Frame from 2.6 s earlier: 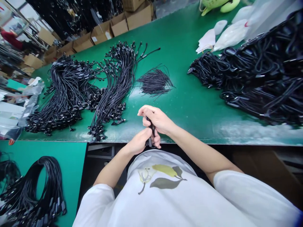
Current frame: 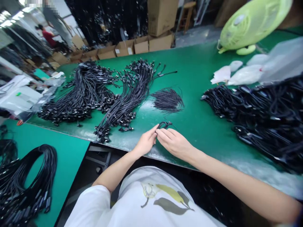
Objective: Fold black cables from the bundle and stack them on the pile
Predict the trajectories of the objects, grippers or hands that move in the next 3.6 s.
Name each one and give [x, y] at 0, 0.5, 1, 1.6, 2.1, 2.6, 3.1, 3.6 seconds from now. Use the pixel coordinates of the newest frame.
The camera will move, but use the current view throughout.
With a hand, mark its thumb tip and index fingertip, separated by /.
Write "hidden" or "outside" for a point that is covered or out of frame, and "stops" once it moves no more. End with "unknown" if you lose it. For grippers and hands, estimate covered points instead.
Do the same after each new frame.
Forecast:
black cable: [160, 127] [149, 144] [155, 135] [161, 128] [159, 132] [156, 127] [169, 138] [168, 136]
left hand: [158, 133]/[160, 127] [161, 134]/[155, 137] [158, 128]/[159, 133] [156, 134]/[164, 139] [160, 136]/[162, 138] [157, 131]/[160, 129] [169, 140]/[172, 145] [168, 139]/[172, 142]

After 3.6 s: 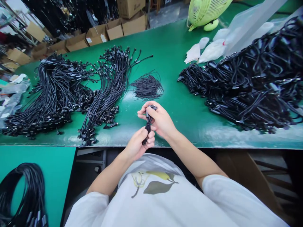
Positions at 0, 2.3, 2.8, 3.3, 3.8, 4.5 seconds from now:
black cable: hidden hidden [94, 108] [91, 85] [69, 95] [75, 74]
left hand: [148, 128]/[154, 130] [94, 123]/[97, 121] [92, 124]/[95, 123] [77, 114]/[80, 113] [71, 117]/[54, 110] [26, 136]/[39, 133]
right hand: [146, 107]/[146, 107] [169, 106]/[164, 102] [98, 92]/[103, 94] [101, 43]/[110, 44] [76, 82]/[90, 81] [140, 71]/[144, 66]

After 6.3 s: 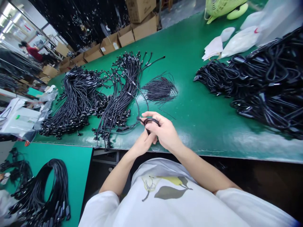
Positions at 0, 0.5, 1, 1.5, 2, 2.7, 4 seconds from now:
black cable: [149, 124] [161, 136] [164, 136] [161, 135] [156, 131] [156, 124] [150, 120]
left hand: [157, 131]/[156, 136] [158, 133]/[164, 143] [166, 138]/[167, 143] [158, 137]/[159, 137] [153, 134]/[154, 139] [156, 127]/[158, 124] [150, 117]/[151, 117]
right hand: [145, 122]/[148, 121] [156, 109]/[152, 116] [157, 108]/[157, 119] [163, 138]/[163, 134] [169, 122]/[169, 123] [160, 131]/[159, 133] [150, 121]/[153, 123]

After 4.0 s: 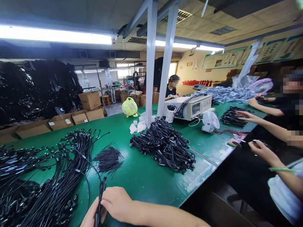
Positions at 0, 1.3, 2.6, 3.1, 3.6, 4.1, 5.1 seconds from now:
black cable: [100, 201] [108, 203] [187, 152] hidden hidden hidden hidden
black cable: hidden hidden hidden [106, 194] [78, 163] [90, 210] [88, 197]
left hand: [100, 196]/[102, 195] [110, 210]/[107, 191] unknown
right hand: [101, 202]/[104, 203] [112, 211]/[112, 217] [188, 150]/[185, 148] [111, 195]/[105, 196] [119, 156]/[125, 160] [119, 186]/[121, 186] [124, 164]/[125, 169]

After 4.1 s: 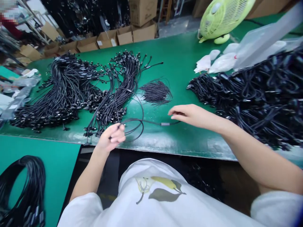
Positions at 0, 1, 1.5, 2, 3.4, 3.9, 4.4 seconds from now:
black cable: [142, 121] [141, 113] [136, 118] [140, 111] [146, 129] [155, 138] [156, 139]
left hand: [117, 123]/[122, 127] [111, 129]/[116, 131] [119, 122]/[123, 118] [119, 119]/[120, 112] [151, 133]/[150, 135] [156, 135]/[158, 141] [162, 140]/[160, 144]
right hand: [171, 118]/[170, 118] [185, 101]/[183, 106] [166, 141]/[171, 145] [175, 129]/[179, 136] [147, 124]/[148, 128] [150, 117]/[147, 120] [150, 117]/[148, 122]

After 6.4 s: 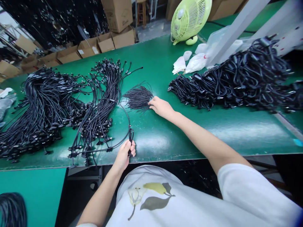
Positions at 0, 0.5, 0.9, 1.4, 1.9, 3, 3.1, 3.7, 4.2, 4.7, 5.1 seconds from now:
black cable: [131, 140] [131, 138] [134, 135] [138, 141] [129, 139] [136, 140] [139, 143] [138, 143] [131, 137] [131, 137] [150, 140]
black twist tie: [149, 105] [151, 115] [136, 140] [133, 140] [129, 141] hidden hidden hidden hidden hidden hidden
left hand: [133, 142]/[134, 146] [133, 138]/[136, 142] [135, 139]/[136, 132] [138, 144]/[137, 135] [128, 140]/[132, 130] [136, 149]/[140, 140] [136, 149]/[140, 142] [144, 147]/[143, 148] [129, 130]/[135, 136] [131, 133]/[136, 140] [152, 146]/[152, 155]
right hand: [150, 107]/[149, 107] [154, 111]/[153, 111] [138, 143]/[138, 144] [137, 150]/[136, 149] [130, 142]/[135, 147] [134, 145]/[141, 152] [135, 146]/[143, 154] [133, 131]/[135, 134] [130, 157]/[128, 134] [134, 150]/[133, 135] [149, 125]/[144, 131]

